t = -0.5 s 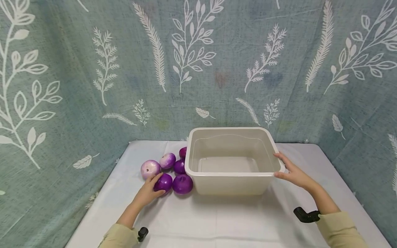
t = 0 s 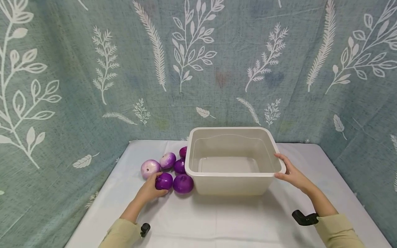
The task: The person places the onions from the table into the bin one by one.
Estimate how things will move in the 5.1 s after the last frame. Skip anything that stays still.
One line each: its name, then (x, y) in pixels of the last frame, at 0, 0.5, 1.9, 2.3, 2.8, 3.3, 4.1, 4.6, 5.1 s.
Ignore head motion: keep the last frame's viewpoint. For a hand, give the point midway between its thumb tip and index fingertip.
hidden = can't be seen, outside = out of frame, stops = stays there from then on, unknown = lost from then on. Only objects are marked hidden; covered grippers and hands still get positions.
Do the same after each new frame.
purple onion with pale underside: (164, 182) (163, 181) (160, 129) (175, 119) (201, 115) (223, 124) (241, 164) stops
left hand: (157, 181) (157, 180) (152, 126) (167, 116) (193, 113) (215, 122) (207, 125) (178, 126) (169, 159)

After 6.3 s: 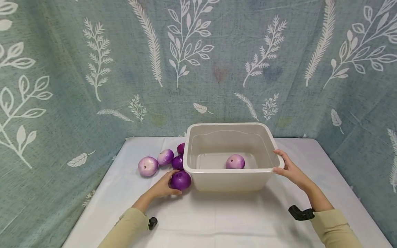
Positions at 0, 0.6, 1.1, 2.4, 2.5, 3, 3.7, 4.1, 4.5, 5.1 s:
large purple onion: (181, 180) (182, 181) (182, 180) (163, 158) (162, 154) (165, 138) (187, 123) (202, 120) (213, 128) (230, 156)
left hand: (173, 180) (175, 180) (176, 180) (157, 158) (156, 154) (159, 138) (181, 122) (196, 119) (204, 123) (185, 122)

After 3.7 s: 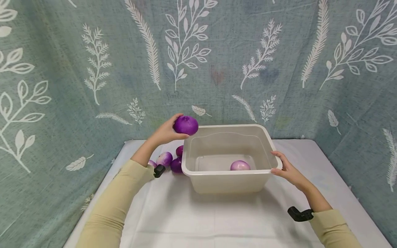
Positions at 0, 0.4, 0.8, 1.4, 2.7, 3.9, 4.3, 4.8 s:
large purple onion: (185, 125) (200, 122) (211, 129) (229, 158) stops
dark purple onion: (177, 165) (177, 165) (177, 165) (177, 165) (175, 166) (168, 143) (173, 128) (192, 123)
left hand: (179, 125) (194, 121) (202, 125) (183, 124) (172, 165) (163, 142) (170, 128) (188, 122)

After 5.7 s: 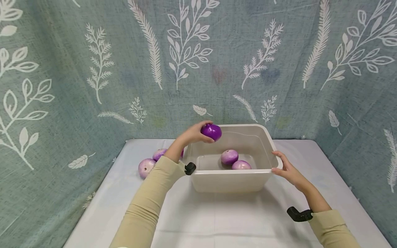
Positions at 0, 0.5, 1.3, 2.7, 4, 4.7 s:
dark purple onion: (212, 132) (211, 167) stops
pale pink and purple onion: (146, 168) (146, 168) (146, 168) (149, 166) (154, 134) (177, 116)
left hand: (206, 131) (203, 131) (160, 131) (143, 164) (149, 132) (172, 115)

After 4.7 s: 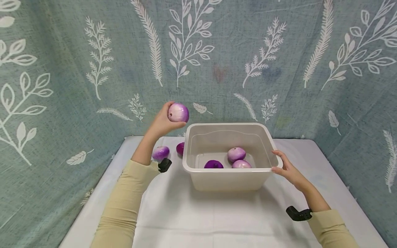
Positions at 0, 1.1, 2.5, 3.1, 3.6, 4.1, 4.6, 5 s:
pale pink and purple onion: (178, 114) (214, 137) (224, 157) stops
purple and white onion: (161, 153) (161, 153) (162, 152) (163, 156) (160, 158) (155, 148) (154, 133) (158, 118)
left hand: (173, 113) (207, 127) (156, 147) (157, 155) (155, 159) (150, 148) (147, 133) (151, 118)

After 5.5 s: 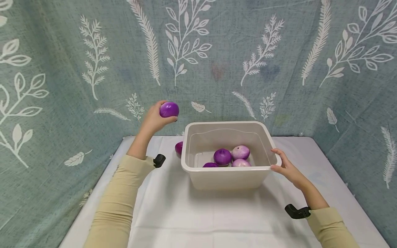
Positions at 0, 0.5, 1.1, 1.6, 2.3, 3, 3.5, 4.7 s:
purple and white onion: (169, 110) (189, 111) (203, 118) (205, 154) stops
left hand: (164, 110) (183, 112) (196, 117) (200, 122) (184, 118) (170, 140) (175, 150) (178, 151)

